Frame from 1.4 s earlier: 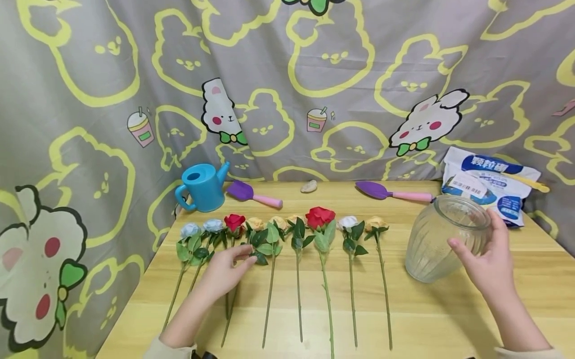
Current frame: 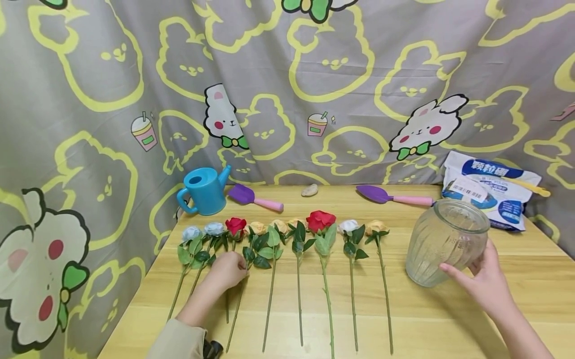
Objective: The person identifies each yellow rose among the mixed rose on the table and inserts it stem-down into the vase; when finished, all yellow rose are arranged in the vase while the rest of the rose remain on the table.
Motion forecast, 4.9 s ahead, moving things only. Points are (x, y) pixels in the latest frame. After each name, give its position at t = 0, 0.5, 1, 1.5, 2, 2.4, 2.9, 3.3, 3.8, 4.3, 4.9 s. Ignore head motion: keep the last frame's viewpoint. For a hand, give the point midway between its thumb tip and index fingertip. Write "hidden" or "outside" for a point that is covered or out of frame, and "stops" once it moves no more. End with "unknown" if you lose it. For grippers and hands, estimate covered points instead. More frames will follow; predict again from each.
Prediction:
yellow rose: (258, 227) (253, 221) (256, 180) (310, 125) (369, 73) (398, 58) (442, 98) (455, 117) (442, 153) (454, 170) (453, 169)
left hand: (245, 276) (241, 268) (249, 232) (309, 189) (384, 151) (435, 137) (454, 169) (452, 184) (453, 193) (449, 194) (350, 186)

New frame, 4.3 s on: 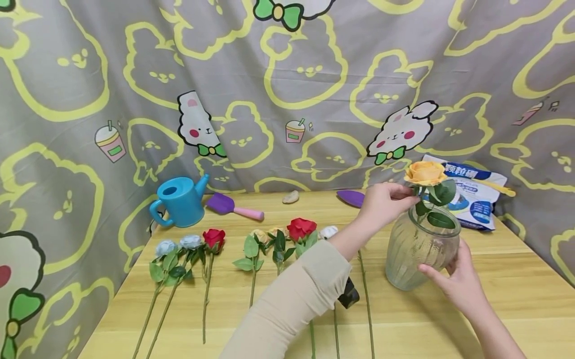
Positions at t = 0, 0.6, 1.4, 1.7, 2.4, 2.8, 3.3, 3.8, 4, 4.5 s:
yellow rose: (259, 236) (259, 236) (259, 236) (257, 236) (257, 235) (251, 205) (291, 135) (354, 60) (364, 59) (397, 113)
left hand: (422, 198) (326, 192) (248, 287) (252, 292) (251, 284) (248, 258) (294, 209) (372, 153) (396, 148) (417, 186)

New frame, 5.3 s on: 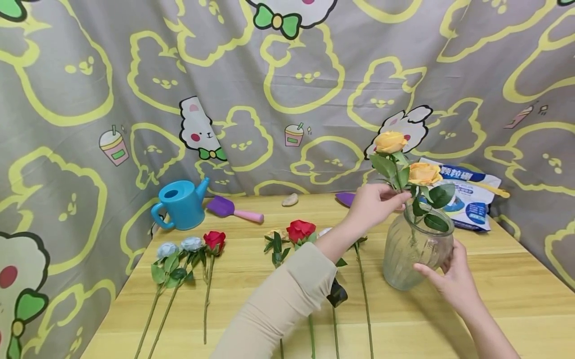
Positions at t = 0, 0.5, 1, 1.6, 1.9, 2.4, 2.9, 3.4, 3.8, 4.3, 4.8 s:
yellow rose: (391, 143) (393, 159) (398, 164) (415, 167) (415, 167) (419, 172) (414, 178) stops
yellow rose: (274, 234) (274, 234) (274, 234) (274, 234) (274, 234) (274, 234) (274, 234) (274, 234) (273, 233) (272, 233) (266, 219)
left hand: (411, 199) (410, 187) (411, 191) (421, 200) (415, 194) (414, 198) (304, 213) (268, 275) (277, 282) (281, 280) (276, 263)

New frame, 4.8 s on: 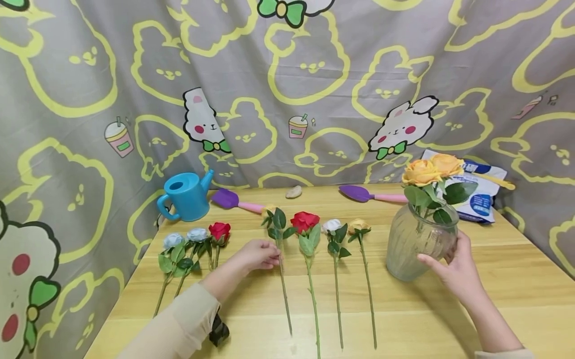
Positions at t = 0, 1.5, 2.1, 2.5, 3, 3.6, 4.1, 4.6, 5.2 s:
yellow rose: (270, 211) (348, 100) (412, 138) (412, 163) (411, 175) (408, 174) (416, 182) stops
left hand: (281, 255) (402, 160) (425, 201) (427, 204) (417, 195) (415, 196) (385, 232) (365, 268) (367, 265)

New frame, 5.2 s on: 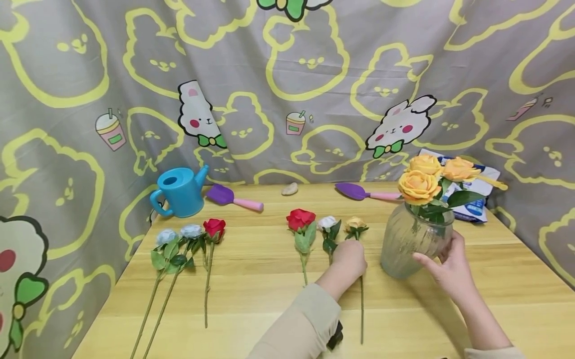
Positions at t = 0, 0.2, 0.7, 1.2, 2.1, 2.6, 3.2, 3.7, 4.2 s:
yellow rose: (355, 223) (366, 225) (365, 181) (345, 125) (347, 137) (355, 131) (392, 149) (414, 181) (420, 196)
left hand: (363, 263) (366, 267) (375, 232) (382, 197) (404, 182) (401, 181) (421, 198) (430, 200) (416, 204)

